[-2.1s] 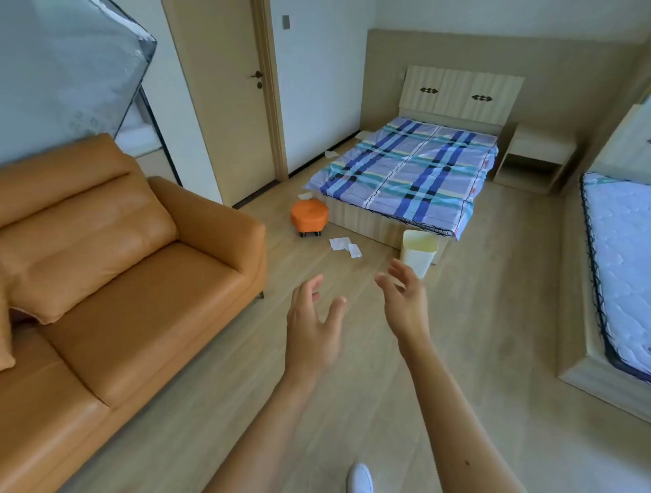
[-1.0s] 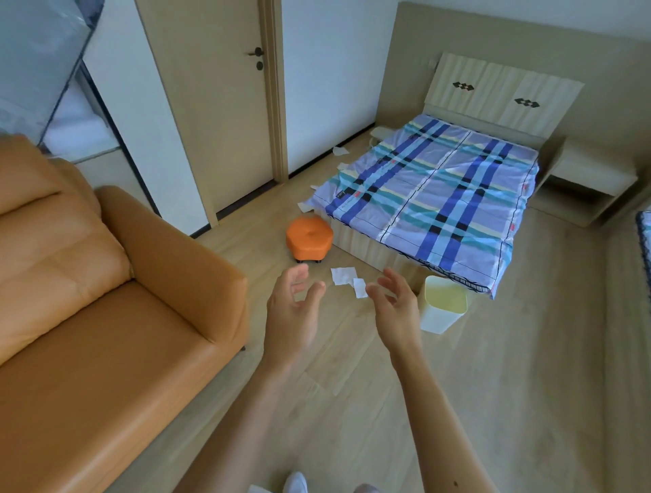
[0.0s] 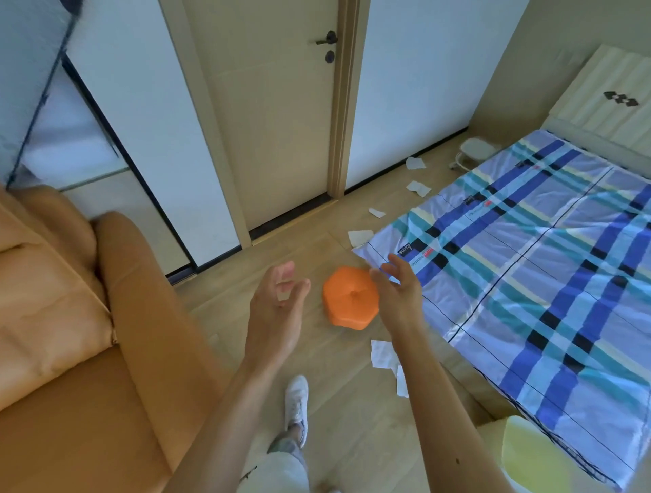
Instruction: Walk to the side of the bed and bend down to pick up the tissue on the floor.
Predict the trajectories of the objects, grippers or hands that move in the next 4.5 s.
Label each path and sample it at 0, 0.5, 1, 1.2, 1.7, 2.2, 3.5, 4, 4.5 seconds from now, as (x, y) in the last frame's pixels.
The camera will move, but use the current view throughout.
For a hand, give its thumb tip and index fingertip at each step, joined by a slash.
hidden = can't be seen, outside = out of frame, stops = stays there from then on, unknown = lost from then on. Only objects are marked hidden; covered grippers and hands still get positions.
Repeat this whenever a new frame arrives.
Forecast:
white tissue: (415, 163) (415, 163) (415, 163) (415, 163) (415, 163) (415, 163) (415, 163) (418, 164) (433, 164)
white tissue: (418, 188) (418, 188) (418, 188) (418, 188) (418, 188) (418, 188) (418, 188) (419, 188) (436, 167)
left hand: (305, 277)/(298, 262) (300, 136)/(300, 132) (318, 78)/(321, 76) (332, 63)/(335, 62) (385, 43)/(388, 46) (437, 40)/(438, 44) (436, 143)/(435, 143) (422, 166)/(420, 164) (438, 162)/(437, 163)
right hand: (376, 268)/(390, 252) (344, 154)/(358, 151) (355, 93)/(370, 95) (368, 84)/(383, 86) (409, 65)/(422, 69) (453, 61)/(461, 67) (433, 159)/(439, 161) (416, 185)/(423, 187) (439, 169)/(439, 169)

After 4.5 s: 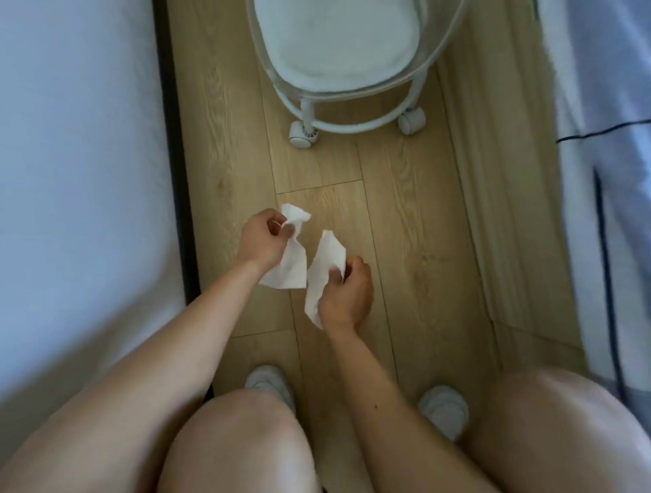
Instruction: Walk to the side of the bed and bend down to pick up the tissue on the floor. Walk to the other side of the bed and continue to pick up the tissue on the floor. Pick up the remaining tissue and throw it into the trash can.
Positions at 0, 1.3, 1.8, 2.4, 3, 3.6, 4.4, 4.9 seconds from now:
white tissue: (289, 252) hidden hidden hidden outside outside hidden hidden

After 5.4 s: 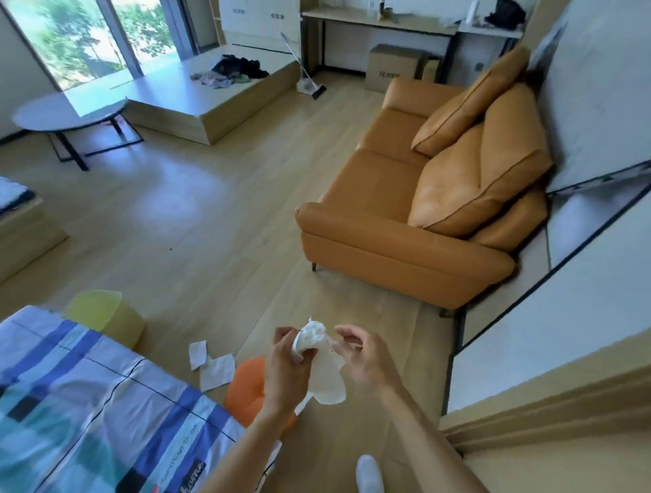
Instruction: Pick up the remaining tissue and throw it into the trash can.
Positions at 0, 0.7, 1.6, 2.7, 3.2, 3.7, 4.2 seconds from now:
white tissue: (319, 361) (255, 244) (193, 277) (229, 358) (193, 345) (109, 296) (88, 304)
folded white tissue: (197, 355) (197, 355) (197, 355) (196, 354) (177, 343) hidden hidden
left hand: (312, 349)/(310, 348) (245, 242)/(243, 240) (183, 282)/(177, 288) (221, 366)/(217, 370) (190, 351)/(189, 357) (109, 294)/(105, 303) (113, 304)/(112, 315)
right hand: (331, 339)/(333, 330) (287, 214)/(284, 211) (187, 244)/(179, 249) (206, 355)/(205, 357) (184, 340)/(189, 340) (112, 296)/(105, 293) (85, 299)/(91, 291)

